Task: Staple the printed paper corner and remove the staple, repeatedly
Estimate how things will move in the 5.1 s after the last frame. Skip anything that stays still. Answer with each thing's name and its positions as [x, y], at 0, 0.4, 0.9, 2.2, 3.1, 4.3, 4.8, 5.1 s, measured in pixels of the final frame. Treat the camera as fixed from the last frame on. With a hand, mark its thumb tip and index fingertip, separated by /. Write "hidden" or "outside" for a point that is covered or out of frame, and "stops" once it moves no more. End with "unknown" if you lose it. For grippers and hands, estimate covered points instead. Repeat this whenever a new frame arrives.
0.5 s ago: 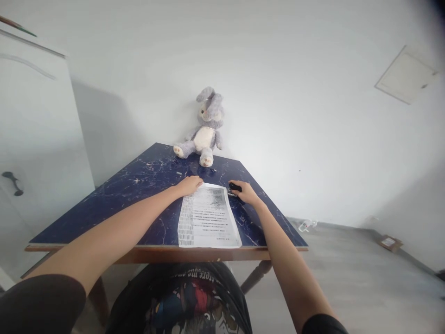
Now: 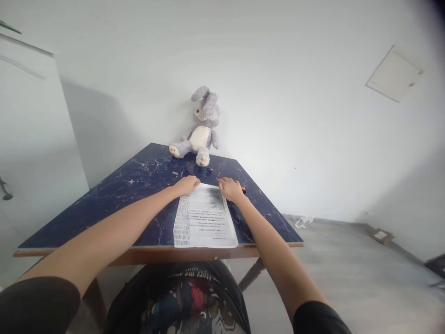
black stapler with orange button: [236, 189] [230, 191] [242, 175] [205, 180] [213, 191] [209, 188] stops
right hand: [220, 182]/[218, 181] [221, 179]/[220, 175] [237, 178]/[240, 178] [215, 187]/[204, 181] [212, 183]/[211, 181] [208, 188]/[208, 180] [209, 189]/[206, 184] [209, 189]/[206, 185]

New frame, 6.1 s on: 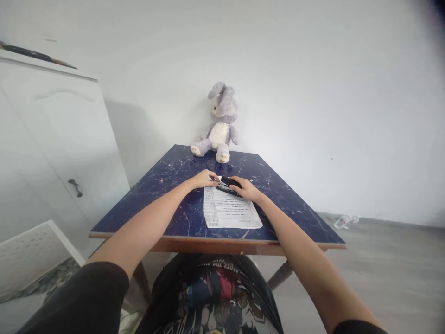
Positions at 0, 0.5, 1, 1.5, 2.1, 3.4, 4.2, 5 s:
black stapler with orange button: [229, 186] [229, 185] [235, 184] [227, 184] [227, 186] [235, 194] stops
printed paper sheets: [229, 205] [229, 205] [229, 205] [229, 205] [233, 205] [246, 210] stops
left hand: [218, 185]/[219, 182] [217, 186]/[219, 182] [218, 187]/[221, 182] [217, 184]/[220, 177] [215, 176]/[220, 178] [217, 184]/[218, 182] [213, 179]/[220, 182] [221, 187]/[221, 188]
right hand: [230, 186]/[227, 181] [230, 186]/[227, 181] [234, 188]/[232, 181] [225, 190]/[224, 181] [225, 193]/[225, 188] [259, 180]/[254, 182] [259, 181]/[253, 179] [265, 180]/[259, 175]

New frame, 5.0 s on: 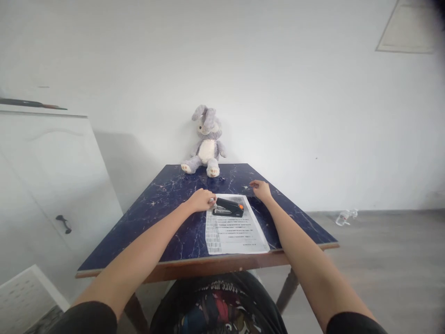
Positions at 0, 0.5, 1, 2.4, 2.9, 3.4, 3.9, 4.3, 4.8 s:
left hand: [213, 203]/[214, 203] [212, 200]/[214, 200] [212, 204]/[212, 199] [213, 198]/[215, 195] [215, 202]/[215, 203] [211, 215]/[214, 203] [213, 210]/[214, 204] stops
right hand: [256, 189]/[249, 185] [256, 190]/[249, 186] [255, 191]/[248, 187] [244, 182]/[239, 181] [251, 182]/[245, 180] [252, 183]/[247, 181] [251, 185]/[245, 183] stops

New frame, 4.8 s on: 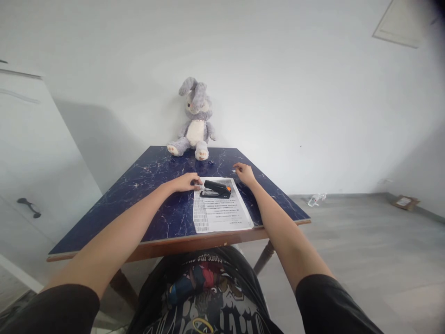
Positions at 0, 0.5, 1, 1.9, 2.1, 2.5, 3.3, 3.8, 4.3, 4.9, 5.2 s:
left hand: [202, 189]/[201, 186] [203, 189]/[201, 185] [204, 190]/[201, 186] [200, 190]/[201, 186] [201, 189]/[201, 186] [202, 184]/[205, 183] [197, 179]/[200, 179] [198, 180]/[201, 179] [196, 179]/[199, 179] [196, 174]/[200, 173] [203, 173]/[204, 169]
right hand: [238, 170]/[233, 168] [237, 170]/[232, 169] [237, 170]/[232, 169] [238, 170]/[233, 169] [237, 170]/[232, 169] [238, 171]/[232, 170] [242, 174]/[236, 172] [239, 174]/[234, 173] [240, 172]/[235, 171] [240, 174]/[235, 173] [222, 168]/[221, 164]

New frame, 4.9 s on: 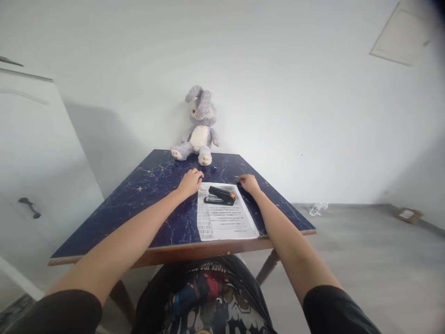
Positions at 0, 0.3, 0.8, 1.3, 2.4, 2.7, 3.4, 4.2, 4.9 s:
black stapler with orange button: [220, 196] [220, 196] [220, 196] [220, 196] [252, 188] [247, 185] [247, 187] hidden [243, 188]
printed paper sheets: [224, 212] [224, 212] [224, 212] [224, 212] [219, 207] [219, 206] [219, 203] [217, 202] [216, 202]
left hand: [201, 179]/[204, 178] [209, 178]/[209, 174] [197, 169]/[197, 167] unknown
right hand: [244, 181]/[239, 179] [227, 173]/[226, 170] [205, 168]/[204, 163] [238, 177]/[235, 175] [244, 180]/[249, 178] [240, 176]/[241, 178] [247, 176]/[248, 180] unknown

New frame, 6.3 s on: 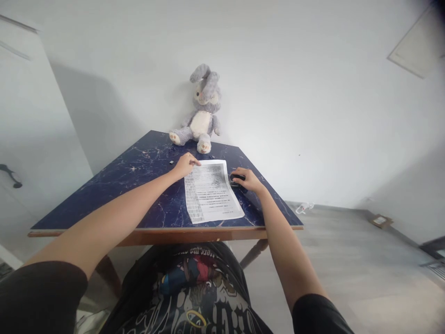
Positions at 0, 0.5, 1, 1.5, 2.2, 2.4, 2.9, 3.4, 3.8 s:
black stapler with orange button: [238, 180] [236, 181] [235, 180] [245, 169] [212, 176] [211, 176] [204, 171] [205, 172] [213, 169]
left hand: [195, 163]/[200, 165] [194, 165]/[200, 166] [199, 171]/[201, 172] [206, 178]/[208, 176] [197, 159]/[201, 167] [199, 158]/[201, 166] [202, 163]/[200, 166] [202, 166]/[199, 166] [194, 163]/[194, 163]
right hand: [233, 179]/[230, 176] [231, 181]/[227, 179] [231, 182]/[228, 177] [242, 172]/[244, 168] [221, 178]/[216, 172] [213, 182]/[211, 174] [216, 176]/[205, 171] [220, 178]/[207, 170] [218, 178]/[216, 171]

